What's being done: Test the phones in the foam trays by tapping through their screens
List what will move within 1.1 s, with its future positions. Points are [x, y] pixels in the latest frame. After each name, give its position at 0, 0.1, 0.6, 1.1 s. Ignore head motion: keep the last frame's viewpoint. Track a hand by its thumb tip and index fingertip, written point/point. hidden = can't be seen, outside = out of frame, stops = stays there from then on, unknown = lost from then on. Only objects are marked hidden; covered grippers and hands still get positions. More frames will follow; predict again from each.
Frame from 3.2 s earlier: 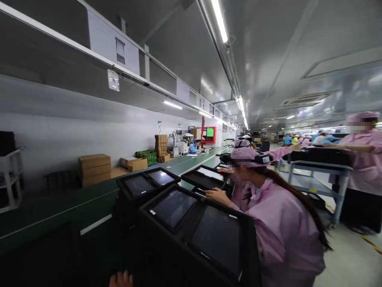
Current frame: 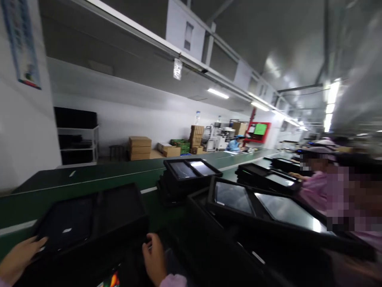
right hand: [148, 245]/[147, 236] [149, 246]/[147, 238] [146, 250]/[143, 244] [149, 254]/[147, 253]

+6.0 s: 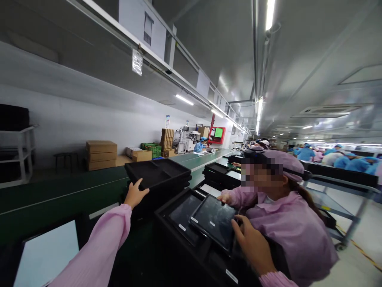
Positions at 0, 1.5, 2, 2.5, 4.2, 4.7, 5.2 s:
black two-slot foam tray: [158, 173] [164, 186] stops
right hand: [233, 221]/[234, 219] outside outside/[127, 278] outside unknown

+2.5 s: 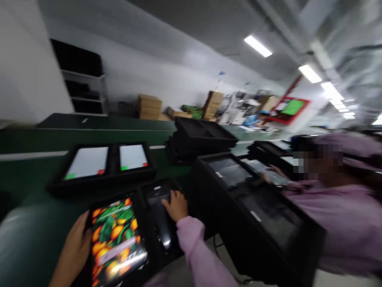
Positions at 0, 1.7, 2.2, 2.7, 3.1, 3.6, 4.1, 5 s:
black foam tray with two tablets: [142, 231] [135, 266] [126, 262] [116, 257] [131, 233] [131, 233] [128, 242] [132, 241]
left hand: [93, 228]/[91, 207] outside/[31, 285] unknown

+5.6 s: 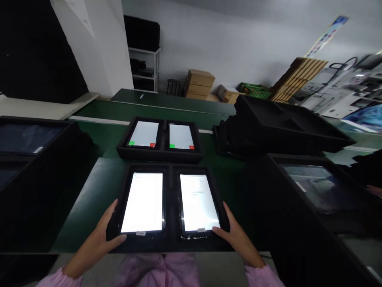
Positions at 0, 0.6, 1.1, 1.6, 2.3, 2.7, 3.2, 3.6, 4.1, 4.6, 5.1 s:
left hand: [124, 229]/[113, 201] [127, 221]/[115, 199] [128, 215]/[116, 198] [128, 223]/[123, 205] [153, 229]/[155, 213] [153, 228]/[154, 212] [133, 227]/[133, 213] [142, 224]/[144, 208] [143, 225]/[146, 208] [129, 182]/[126, 173] [127, 184]/[128, 177]
right hand: [215, 222]/[224, 201] [211, 219]/[226, 206] [210, 213]/[224, 204] [202, 218]/[206, 204] [205, 211]/[206, 203] [202, 213]/[202, 205] [191, 220]/[188, 209] [200, 215]/[200, 204] [203, 213]/[202, 203] [212, 181]/[209, 177] [209, 183]/[204, 182]

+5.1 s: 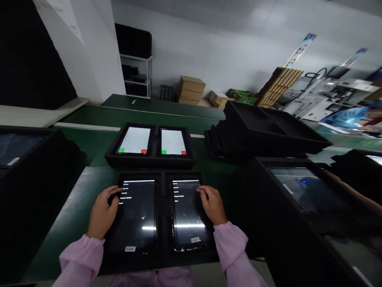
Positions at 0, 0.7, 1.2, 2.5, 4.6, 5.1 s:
black foam tray with two tablets: [164, 215] [164, 215] [164, 215] [164, 215] [160, 195] hidden
left hand: [117, 195]/[119, 187] [120, 202]/[128, 195] [117, 196]/[113, 181] [123, 200]/[123, 184] unknown
right hand: [203, 190]/[198, 189] [205, 193]/[201, 190] [207, 191]/[205, 182] [198, 195]/[198, 185] [216, 196]/[213, 189] unknown

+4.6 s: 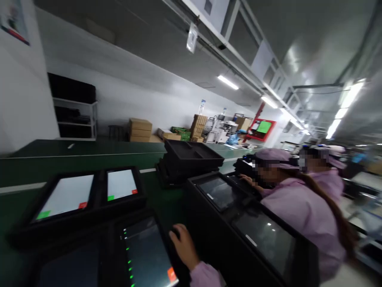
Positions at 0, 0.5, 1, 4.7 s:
black foam tray with two tablets: [110, 263] hidden hidden [104, 181]

